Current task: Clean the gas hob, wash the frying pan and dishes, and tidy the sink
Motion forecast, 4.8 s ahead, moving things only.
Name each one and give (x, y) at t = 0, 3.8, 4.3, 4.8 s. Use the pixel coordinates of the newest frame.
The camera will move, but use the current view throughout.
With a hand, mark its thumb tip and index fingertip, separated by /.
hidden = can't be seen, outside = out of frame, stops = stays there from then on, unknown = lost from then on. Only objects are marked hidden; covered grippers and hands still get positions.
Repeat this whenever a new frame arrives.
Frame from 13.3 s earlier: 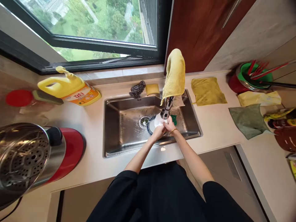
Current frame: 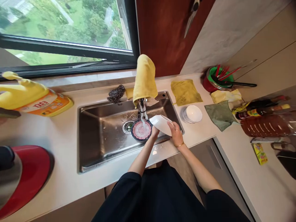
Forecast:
blue-patterned deep dish: (161, 125) (200, 127) stops
pink-patterned plate: (142, 129) (141, 130) (156, 122) (193, 127)
left hand: (162, 122)/(162, 122) (139, 124)/(139, 120) (162, 129)/(161, 126) (182, 126)/(181, 125)
right hand: (172, 133)/(168, 122) (144, 128)/(140, 122) (159, 127)/(162, 116) (201, 131)/(199, 128)

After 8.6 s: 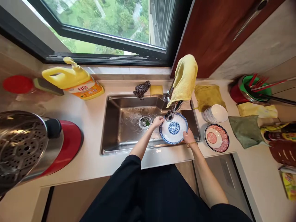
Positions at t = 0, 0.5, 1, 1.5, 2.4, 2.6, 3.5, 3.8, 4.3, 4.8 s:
blue-patterned deep dish: (217, 138) (217, 138) (217, 138) (212, 136) (207, 123) (208, 120) (206, 154) (217, 191) outside outside
pink-patterned plate: (216, 138) (216, 138) (216, 138) (216, 137) hidden hidden (214, 159) (227, 201) outside outside
large blue and white plate: (174, 128) (187, 121) (192, 127) (196, 131) (184, 140) (180, 140) (203, 155) (222, 221) outside outside
left hand: (164, 119)/(164, 119) (167, 102)/(170, 103) unknown
right hand: (182, 132)/(179, 129) (198, 134)/(196, 123) (205, 140)/(200, 128) (220, 141)/(227, 135) (231, 134)/(229, 123) (234, 132)/(231, 121) (220, 171)/(217, 166) (232, 219)/(229, 214) outside outside

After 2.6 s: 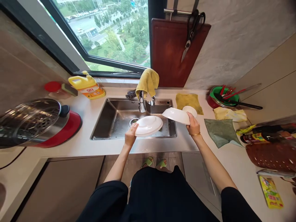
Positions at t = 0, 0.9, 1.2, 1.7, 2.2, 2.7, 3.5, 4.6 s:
blue-patterned deep dish: (176, 116) (177, 147) (188, 189) outside outside outside outside outside
pink-patterned plate: hidden (178, 147) (189, 190) outside outside outside outside outside
large blue and white plate: (148, 126) (165, 140) (175, 198) outside outside outside outside outside
left hand: (136, 130)/(139, 124) (163, 143)/(163, 137) unknown
right hand: (190, 122)/(186, 113) (179, 155)/(179, 153) (188, 204)/(188, 203) outside outside outside outside outside

